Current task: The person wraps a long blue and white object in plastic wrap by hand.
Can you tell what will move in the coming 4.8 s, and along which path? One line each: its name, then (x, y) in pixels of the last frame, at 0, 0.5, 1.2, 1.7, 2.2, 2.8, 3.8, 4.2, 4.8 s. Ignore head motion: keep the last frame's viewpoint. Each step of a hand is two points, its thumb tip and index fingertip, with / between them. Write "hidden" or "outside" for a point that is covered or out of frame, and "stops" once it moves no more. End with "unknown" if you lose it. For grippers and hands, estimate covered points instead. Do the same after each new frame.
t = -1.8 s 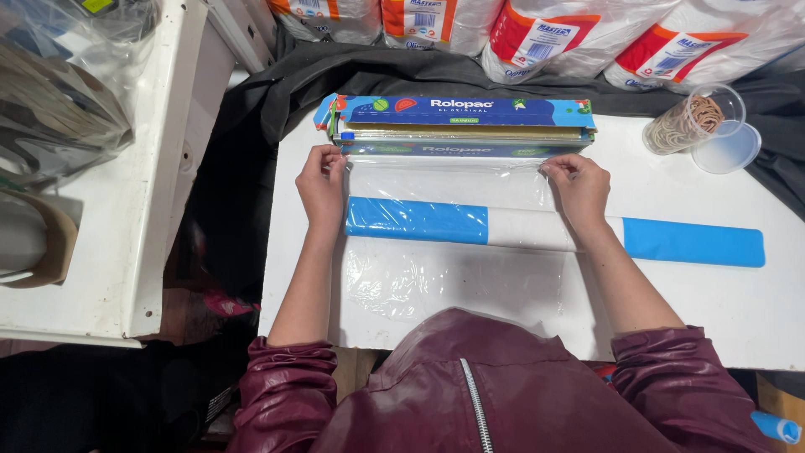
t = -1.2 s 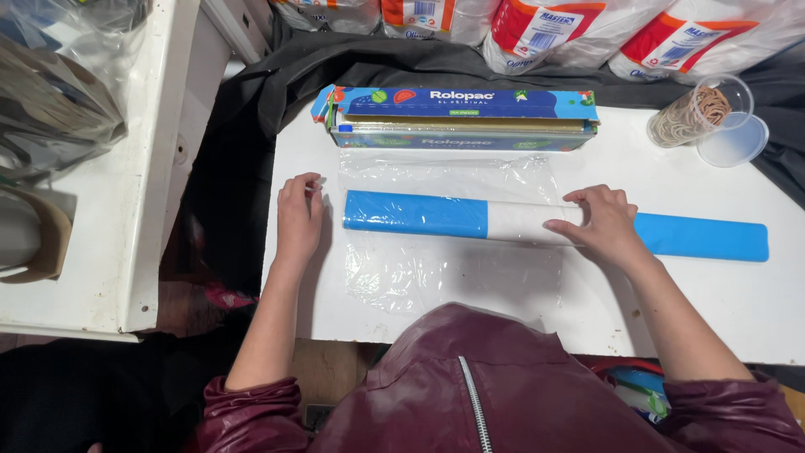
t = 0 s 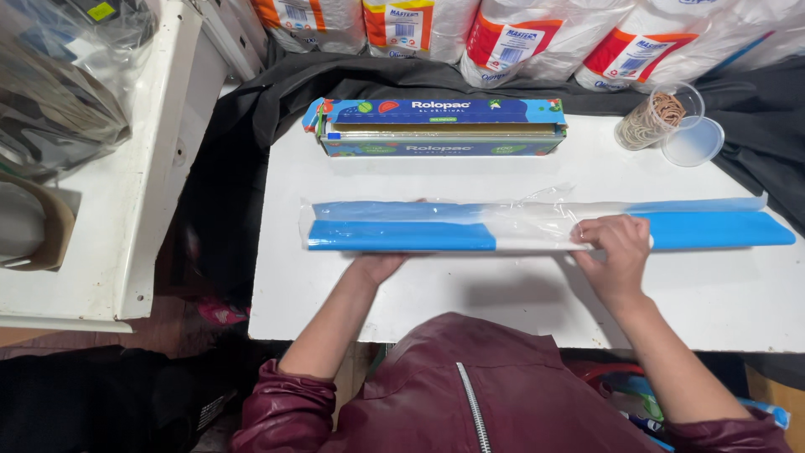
long blue and white folded object: (553, 230) (541, 275) (545, 276) (545, 276) (545, 276) (546, 266) stops
clear plastic wrap sheet: (440, 226) (438, 264) (451, 258) (451, 256) (446, 242) (453, 241) stops
left hand: (402, 216)/(419, 212) (303, 164)/(326, 154) (458, 239)/(451, 236) (374, 252)/(369, 245) (343, 203)/(340, 202) (458, 299)/(474, 289) (494, 294)/(482, 296) (465, 319)/(457, 299) (367, 285)/(354, 282)
right hand: (566, 234)/(580, 241) (541, 304)/(553, 283) (460, 262)/(440, 200) (518, 231)/(517, 225) (533, 205)/(531, 202) (524, 284)/(537, 270) (537, 306)/(548, 285) (547, 294)/(541, 293) (547, 264)/(545, 266)

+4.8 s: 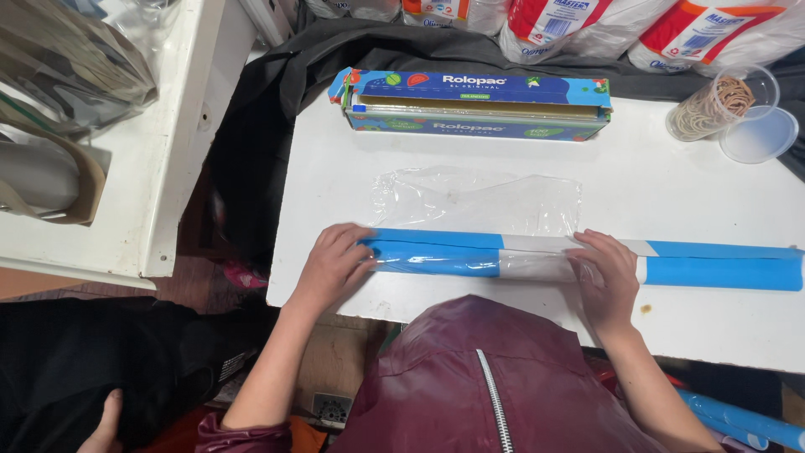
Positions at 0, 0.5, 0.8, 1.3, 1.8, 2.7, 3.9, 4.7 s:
left hand: (381, 260)/(369, 256) (385, 229)/(374, 233) (374, 224)/(366, 228) (358, 218)/(361, 207) (371, 225)/(369, 227) (353, 283)/(350, 288) (373, 209)/(373, 215) (366, 211)/(364, 203)
right hand: (572, 255)/(570, 256) (562, 237)/(564, 238) (560, 238)/(565, 237) (560, 241)/(571, 241) (565, 238)/(581, 230) (598, 281)/(590, 243) (549, 233)/(550, 225) (557, 233)/(568, 228)

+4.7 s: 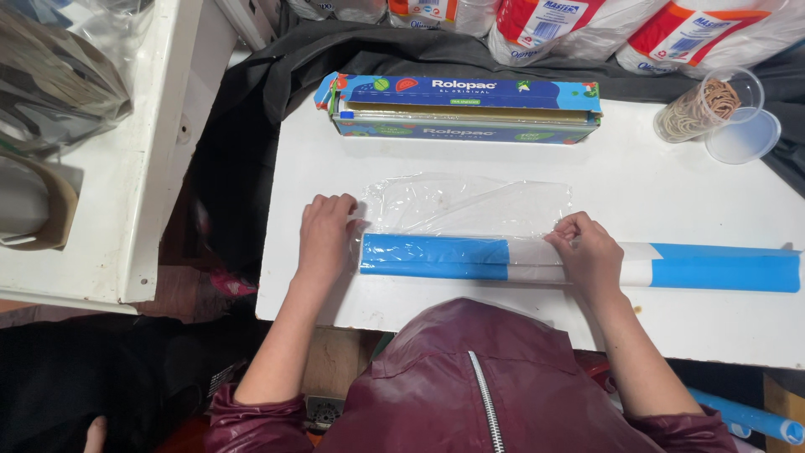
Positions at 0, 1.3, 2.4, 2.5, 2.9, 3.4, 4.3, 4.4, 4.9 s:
long blue and white folded object: (577, 262) (584, 258) (583, 214) (585, 209) (586, 177) (582, 172) (584, 186) stops
clear plastic wrap sheet: (465, 229) (469, 222) (470, 201) (469, 198) (466, 183) (470, 178) (472, 191) stops
left hand: (357, 221)/(355, 213) (386, 259)/(385, 248) (428, 224)/(433, 198) (432, 218)/(433, 197) (432, 192)/(444, 157) (447, 197)/(465, 168) (355, 216)/(358, 180) (350, 207)/(352, 184) (352, 205)/(354, 200)
right hand: (550, 238)/(561, 233) (556, 268)/(543, 247) (521, 249)/(519, 205) (524, 227)/(530, 200) (519, 174)/(525, 170) (485, 213)/(493, 165) (506, 191)/(493, 175) (507, 191)/(495, 174) (516, 192)/(499, 174)

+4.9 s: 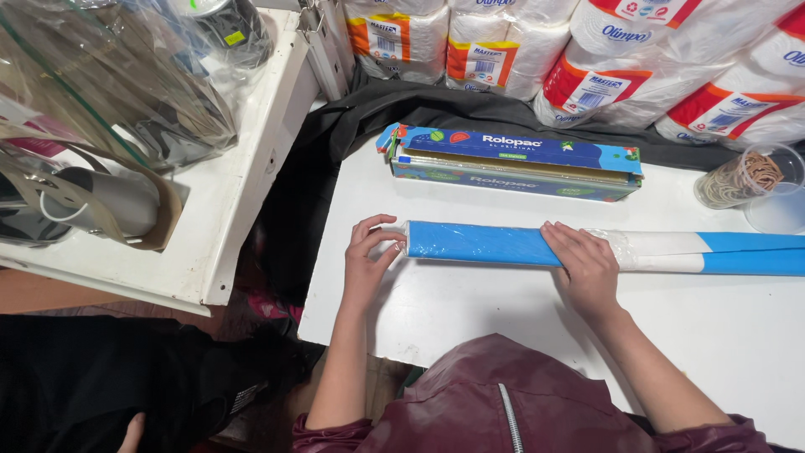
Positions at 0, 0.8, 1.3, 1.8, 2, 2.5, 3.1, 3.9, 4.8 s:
left hand: (402, 246)/(406, 242) (403, 246)/(414, 241) (404, 231)/(402, 224) (409, 232)/(422, 232) (388, 228)/(394, 225) (408, 248)/(412, 249) (410, 244)/(407, 243) (408, 233)/(416, 228) (405, 245)/(398, 238)

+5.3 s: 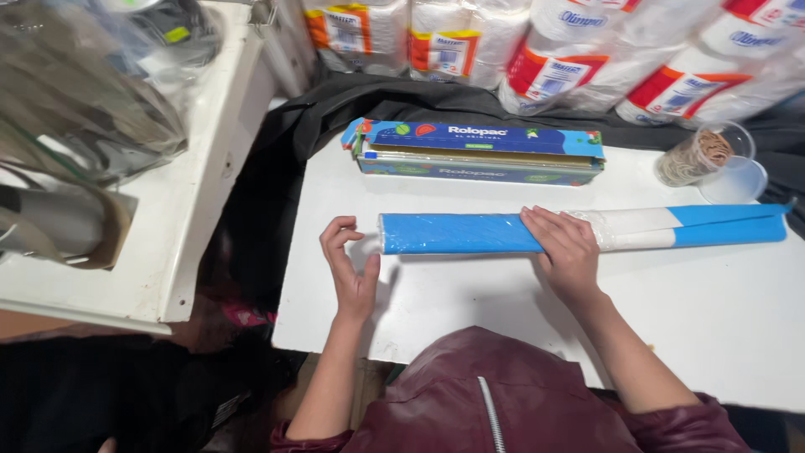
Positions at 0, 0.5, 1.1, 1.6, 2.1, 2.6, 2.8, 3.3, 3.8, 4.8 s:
long blue and white folded object: (604, 230) (571, 240) (518, 257) (490, 257) (443, 256) (414, 222) stops
clear plastic wrap sheet: (493, 233) (452, 242) (383, 257) (354, 254) (327, 253) (311, 208) (311, 202) stops
left hand: (376, 253)/(361, 237) (443, 248)/(463, 216) (444, 281)/(450, 241) (477, 279)/(485, 244) (458, 278)/(470, 241) (441, 253)/(443, 199) (387, 202)/(389, 180) (348, 150)/(362, 142) (371, 149)/(372, 146) (375, 126)/(362, 138)
right hand: (533, 233)/(520, 216) (505, 250)/(488, 225) (548, 267)/(549, 237) (525, 267)/(527, 237) (561, 272)/(556, 233) (540, 255)/(535, 212) (528, 257)/(528, 212) (604, 168)/(600, 157) (580, 169)/(580, 153) (587, 153)/(576, 122)

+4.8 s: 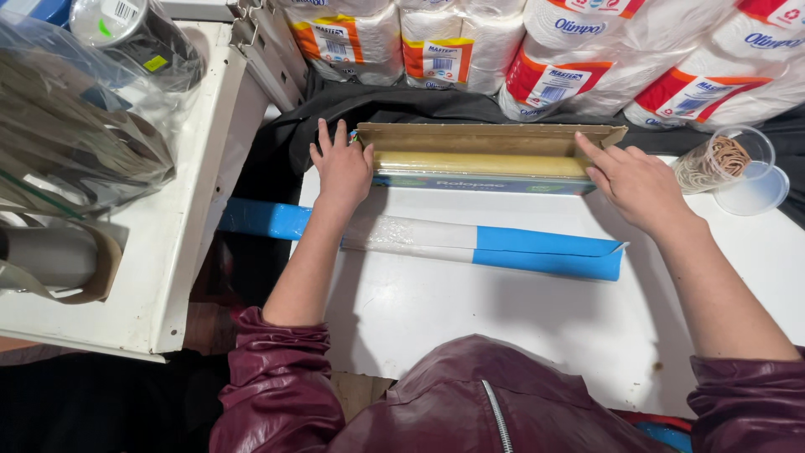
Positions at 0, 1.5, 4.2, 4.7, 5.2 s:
clear plastic wrap sheet: hidden (481, 145) (514, 187) (501, 304) (489, 302)
left hand: (370, 145)/(359, 155) (355, 130)/(360, 138) (215, 162)/(223, 188) (277, 352)/(279, 364) (344, 377)/(339, 392)
right hand: (591, 171)/(580, 138) (619, 143)/(620, 131) unknown

